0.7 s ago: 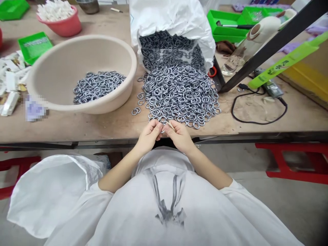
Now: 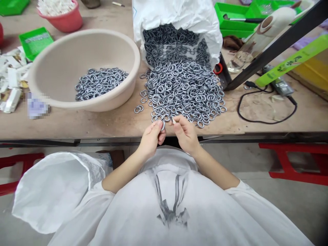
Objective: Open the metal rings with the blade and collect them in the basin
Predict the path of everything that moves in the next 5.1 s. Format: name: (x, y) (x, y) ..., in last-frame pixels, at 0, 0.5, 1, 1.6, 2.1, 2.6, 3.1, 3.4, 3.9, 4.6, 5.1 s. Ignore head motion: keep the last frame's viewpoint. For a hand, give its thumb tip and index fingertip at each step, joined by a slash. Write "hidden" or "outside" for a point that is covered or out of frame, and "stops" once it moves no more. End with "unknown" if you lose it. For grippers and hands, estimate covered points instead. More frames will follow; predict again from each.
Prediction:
small blade with cream handle: (174, 122) (178, 115) (156, 116) (165, 125) (163, 133) (162, 120) (169, 124) (168, 127) (167, 135) (158, 118) (165, 129)
grey metal ring: (163, 125) (168, 135) (137, 127) hidden hidden hidden hidden hidden hidden hidden hidden
grey metal ring: hidden hidden hidden (158, 126) (159, 127) (148, 128) hidden hidden hidden hidden hidden
grey metal ring: hidden hidden hidden hidden hidden hidden (162, 130) (161, 129) (162, 130) (144, 133) hidden
handful of grey metal rings: hidden hidden hidden hidden hidden (145, 136) (158, 143) (158, 146) (156, 143) (145, 143) (150, 144)
left hand: (165, 119)/(162, 132) (169, 125)/(164, 138) (139, 123)/(139, 121) (162, 124)/(158, 135) (162, 127)/(156, 134) (152, 126)/(153, 129) (162, 125)/(164, 136) (165, 127)/(160, 137) (162, 126)/(158, 136) (147, 130)/(149, 129) (158, 124)/(155, 132)
right hand: (171, 124)/(167, 127) (174, 118)/(174, 125) (156, 117)/(155, 119) (159, 127)/(158, 124) (159, 135)/(166, 140) (160, 122)/(162, 119) (161, 124)/(163, 129) (160, 130)/(161, 127) (160, 138)/(173, 143) (160, 119)/(159, 121) (156, 129)/(160, 132)

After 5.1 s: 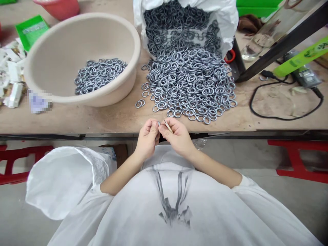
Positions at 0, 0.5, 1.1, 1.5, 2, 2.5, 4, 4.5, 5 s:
small blade with cream handle: (168, 126) (172, 124) (164, 134) (167, 128) (162, 131) (162, 127) (178, 115) (177, 112) (166, 124)
grey metal ring: (159, 125) (161, 130) (158, 127) (158, 128) (156, 128) (154, 129) (148, 132) hidden hidden
grey metal ring: hidden hidden hidden hidden hidden hidden hidden (170, 115) (159, 129)
handful of grey metal rings: (151, 141) (158, 143) (155, 141) (156, 142) (156, 144) (154, 140) (147, 141) (142, 129) (158, 139)
left hand: (159, 120)/(157, 128) (163, 123)/(160, 136) (160, 121)/(157, 132) (163, 126)/(158, 134) (162, 129)/(157, 133) (157, 122)/(156, 133) (150, 121)/(152, 136) (148, 118)/(148, 120) (161, 123)/(161, 134)
right hand: (158, 126)/(162, 129) (164, 123)/(160, 126) (157, 136)/(169, 139) (157, 132)/(161, 126) (152, 135)/(155, 132) (151, 131)/(157, 131) (170, 117)/(175, 121) (168, 113)/(171, 117) (159, 125)/(163, 128)

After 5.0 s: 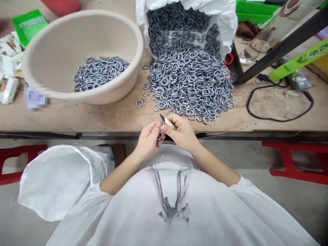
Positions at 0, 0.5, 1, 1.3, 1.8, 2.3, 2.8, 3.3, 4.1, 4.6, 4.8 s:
small blade with cream handle: (168, 122) (165, 131) (167, 120) (168, 113) (175, 114) (173, 118) (166, 129) (173, 109) (171, 116) (168, 124) (162, 132)
grey metal ring: (160, 128) (159, 126) (162, 135) (156, 129) hidden hidden hidden hidden hidden hidden hidden
grey metal ring: hidden hidden hidden hidden (165, 118) (164, 126) (159, 124) (163, 133) hidden hidden hidden
grey metal ring: hidden hidden hidden hidden hidden hidden hidden hidden (161, 122) (155, 127) (154, 126)
handful of grey metal rings: (159, 137) (156, 138) (158, 144) (151, 137) (148, 127) (160, 140) (158, 139) (157, 147) (157, 135) (153, 139) (152, 139)
left hand: (162, 121)/(162, 133) (161, 122)/(159, 133) (163, 129)/(161, 141) (157, 125)/(159, 124) (159, 122)/(157, 121) (166, 122)/(163, 133) (159, 118)/(158, 134) (163, 128)/(158, 142) (157, 122)/(159, 126) (158, 122)/(156, 133) (156, 120)/(155, 132)
right hand: (161, 123)/(164, 126) (159, 134)/(173, 140) (165, 122)/(175, 131) (170, 115)/(170, 114) (166, 116)/(168, 121) (163, 121)/(161, 126) (162, 131)/(167, 137) (166, 112)/(172, 120) (162, 114)/(162, 123) (161, 126)/(165, 130) (155, 136)/(167, 140)

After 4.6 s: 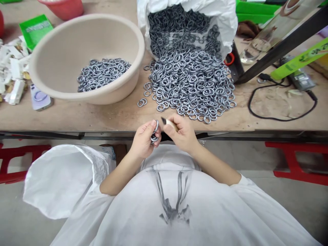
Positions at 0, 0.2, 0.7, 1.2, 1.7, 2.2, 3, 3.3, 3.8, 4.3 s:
small blade with cream handle: (169, 123) (163, 131) (161, 108) (170, 104) (174, 110) (170, 118) (167, 129) (170, 115) (167, 119) (165, 118)
grey metal ring: (156, 126) (156, 124) (149, 126) hidden hidden hidden hidden hidden hidden hidden
grey metal ring: hidden hidden hidden hidden (163, 116) (162, 124) (160, 125) (166, 137) hidden hidden
handful of grey metal rings: (154, 138) (154, 137) (148, 138) (148, 131) (151, 124) (158, 133) (156, 137) (160, 144) (156, 137) (156, 139)
left hand: (159, 120)/(157, 132) (157, 119)/(156, 131) (152, 123)/(155, 125) (150, 115)/(150, 123) (161, 117)/(161, 117) (163, 121)/(163, 124) (161, 123)/(160, 129) (165, 129)/(163, 136) (163, 124)/(161, 132) (161, 121)/(161, 134)
right hand: (162, 125)/(166, 129) (156, 135)/(169, 139) (159, 112)/(161, 109) (168, 106)/(167, 108) (166, 110)/(167, 117) (162, 119)/(161, 118) (164, 133)/(172, 139) (168, 118)/(171, 126) (159, 121)/(159, 125) (159, 121)/(159, 120)

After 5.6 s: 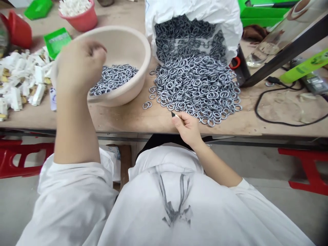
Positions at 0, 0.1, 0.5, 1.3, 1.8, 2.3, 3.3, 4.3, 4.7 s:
small blade with cream handle: (175, 115) (180, 114) (182, 114) (180, 121) (174, 128) (178, 114) (168, 113) (163, 128) (168, 105)
grey metal ring: (146, 106) (146, 106) (144, 105) (170, 125) (166, 125) (167, 134) hidden hidden hidden
grey metal ring: hidden hidden hidden hidden hidden hidden (163, 125) (158, 124) (156, 131)
right hand: (173, 117)/(174, 124) (177, 116)/(177, 122) (179, 116)/(178, 120) (170, 124)/(166, 123) (169, 129)/(173, 134) (173, 119)/(179, 128) (161, 114)/(163, 118) (160, 125)/(170, 133) (171, 107)/(171, 107)

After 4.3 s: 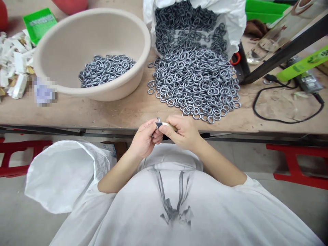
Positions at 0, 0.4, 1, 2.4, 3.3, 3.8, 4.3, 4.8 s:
small blade with cream handle: (163, 124) (168, 101) (177, 108) (169, 127) (168, 101) (171, 116) (169, 121) (165, 125)
grey metal ring: (158, 121) (156, 128) hidden hidden hidden hidden hidden hidden
grey metal ring: hidden hidden (166, 113) (161, 121) (157, 121) hidden hidden hidden
left hand: (163, 122)/(157, 135) (158, 125)/(161, 122) (166, 112)/(164, 118) (162, 113)/(160, 126) (159, 116)/(161, 115) (168, 113)/(164, 120) (164, 114)/(160, 125) (163, 115)/(158, 125)
right hand: (161, 121)/(170, 130) (170, 103)/(171, 103) (168, 108)/(171, 116) (166, 130)/(173, 133) (171, 102)/(170, 104) (162, 121)/(163, 114) (166, 121)/(171, 128) (159, 128)/(172, 133)

